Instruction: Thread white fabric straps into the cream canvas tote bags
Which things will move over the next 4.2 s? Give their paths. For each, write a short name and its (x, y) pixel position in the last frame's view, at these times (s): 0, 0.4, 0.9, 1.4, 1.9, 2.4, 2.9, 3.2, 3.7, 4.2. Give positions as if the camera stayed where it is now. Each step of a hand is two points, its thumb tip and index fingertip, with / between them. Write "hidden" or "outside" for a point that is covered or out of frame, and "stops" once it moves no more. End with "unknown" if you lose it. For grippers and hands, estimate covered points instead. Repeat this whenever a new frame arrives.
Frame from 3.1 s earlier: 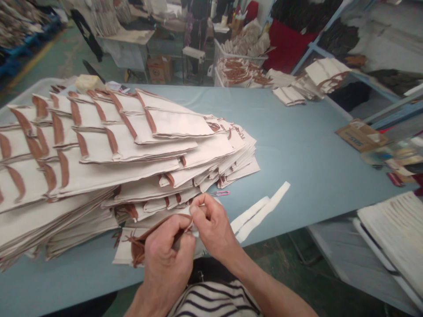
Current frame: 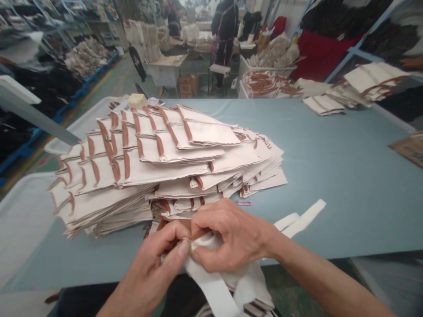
cream canvas tote bag with brown lining: (231, 277) (225, 279) (226, 279) (222, 272) (228, 273) (230, 275) (236, 287) (238, 289) (233, 275) (239, 284)
white fabric strap: (215, 291) (209, 290) (214, 290) (212, 285) (214, 282) (222, 286) (221, 296) (218, 295) (215, 272) (225, 290)
left hand: (188, 238)/(184, 258) (191, 244)/(193, 257) (188, 247)/(191, 253) (188, 254)/(195, 249) (192, 252)/(214, 239) (194, 249)/(204, 246) (190, 248)/(199, 262) (192, 244)/(197, 262) (200, 233)/(206, 234) (194, 249)/(211, 239)
right hand: (198, 250)/(209, 243) (203, 256)/(210, 250) (201, 253)/(204, 257) (202, 249)/(201, 256) (204, 252)/(208, 252) (211, 258)/(220, 258) (208, 255)/(215, 260) (209, 254)/(215, 262) (213, 233)/(213, 238) (218, 248)/(218, 251)

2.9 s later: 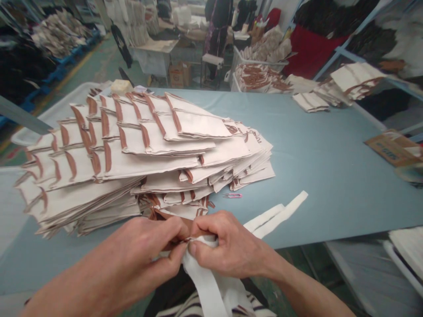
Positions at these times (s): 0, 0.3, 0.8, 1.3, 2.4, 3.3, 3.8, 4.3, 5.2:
cream canvas tote bag with brown lining: (221, 277) (223, 279) (220, 265) (225, 274) (224, 263) (193, 274) (192, 273) (197, 273) (223, 276)
white fabric strap: (206, 287) (204, 286) (202, 264) (210, 281) (228, 282) (213, 277) (209, 283) (212, 289) (210, 278)
left hand: (176, 242)/(185, 256) (178, 238)/(183, 255) (187, 227)/(193, 228) (181, 243)/(199, 232) (202, 236)/(193, 259) (179, 228)/(173, 257) (192, 246)/(176, 268) (180, 269)/(174, 287) (186, 229)/(183, 257)
right hand: (195, 248)/(202, 252) (196, 247)/(201, 254) (201, 226)/(200, 232) (205, 241)/(205, 244) (205, 236)/(217, 248) (191, 241)/(204, 247) (198, 241)/(198, 254) (183, 258)/(197, 262) (203, 226)/(208, 239)

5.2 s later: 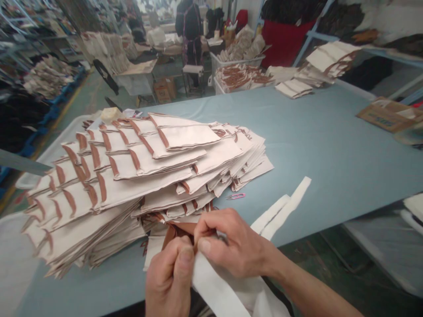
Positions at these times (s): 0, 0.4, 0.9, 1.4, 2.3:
cream canvas tote bag with brown lining: (228, 286) (223, 278) (224, 274) (222, 277) (224, 300)
white fabric strap: (215, 291) (199, 294) (203, 288) (191, 281) (197, 299)
left hand: (186, 244)/(189, 273) (180, 253)/(185, 281) (188, 248)/(188, 276) (184, 241)/(185, 278) (192, 257)/(185, 284)
right hand: (200, 238)/(208, 250) (190, 226)/(213, 251) (183, 240)/(213, 250) (193, 253)/(214, 258) (201, 266)/(222, 274)

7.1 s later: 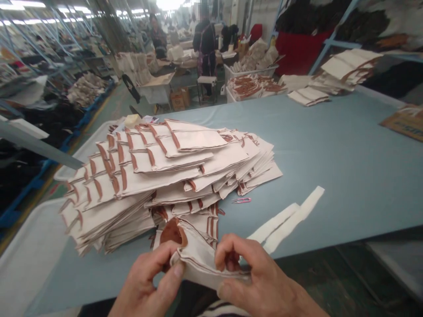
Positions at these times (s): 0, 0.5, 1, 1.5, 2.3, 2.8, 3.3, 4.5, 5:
cream canvas tote bag with brown lining: (202, 262) (206, 278) (207, 272) (213, 271) (207, 262) (206, 261) (211, 261) (209, 258) (204, 254)
left hand: (185, 259)/(186, 279) (194, 266)/(192, 286) (193, 252)/(194, 280) (199, 250)/(199, 273) (197, 251)/(200, 270) (201, 251)/(197, 274) (205, 248)/(215, 261) (204, 248)/(207, 271) (198, 233)/(198, 257)
right hand: (215, 283)/(220, 271) (192, 272)/(208, 261) (195, 254)/(205, 252) (210, 243)/(210, 255) (212, 247)/(208, 255) (212, 253)/(212, 259) (212, 250)/(215, 252) (224, 265)/(222, 271) (209, 261)/(216, 255)

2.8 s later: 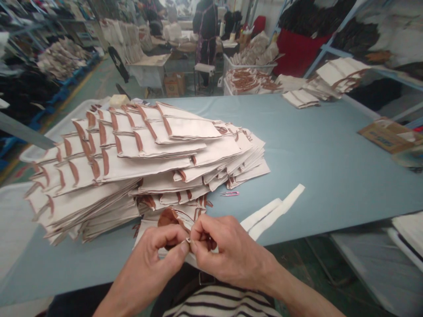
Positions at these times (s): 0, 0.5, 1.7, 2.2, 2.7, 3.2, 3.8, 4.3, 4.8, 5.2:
cream canvas tote bag with brown lining: (192, 251) (196, 251) (194, 248) (190, 245) (184, 249) (190, 283) (195, 280) (193, 269) (183, 262) (183, 258)
left hand: (187, 241)/(182, 263) (191, 239)/(201, 251) (191, 238)/(191, 261) (185, 223)/(183, 247) (169, 241)/(174, 258) (156, 250)/(165, 270) (165, 245)/(171, 272) (170, 231)/(169, 261) (172, 224)/(165, 253) (173, 223)/(165, 251)
right hand: (198, 243)/(198, 249) (199, 241)/(201, 243) (209, 255)/(207, 261) (195, 251)/(202, 245) (181, 264)/(194, 258) (170, 247)/(166, 253) (180, 229)/(179, 241) (189, 224)/(181, 234) (179, 216)/(175, 222) (172, 214)/(174, 219)

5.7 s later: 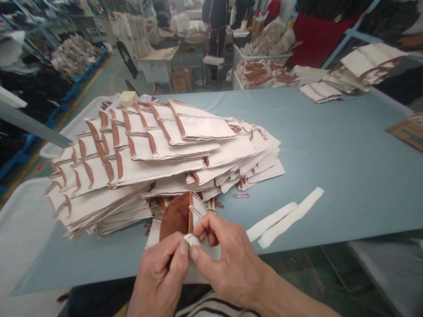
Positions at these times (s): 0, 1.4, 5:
cream canvas tote bag with brown lining: (192, 242) (194, 253) hidden
right hand: (194, 246)/(198, 243) (207, 259)/(215, 274) (235, 250)/(238, 245)

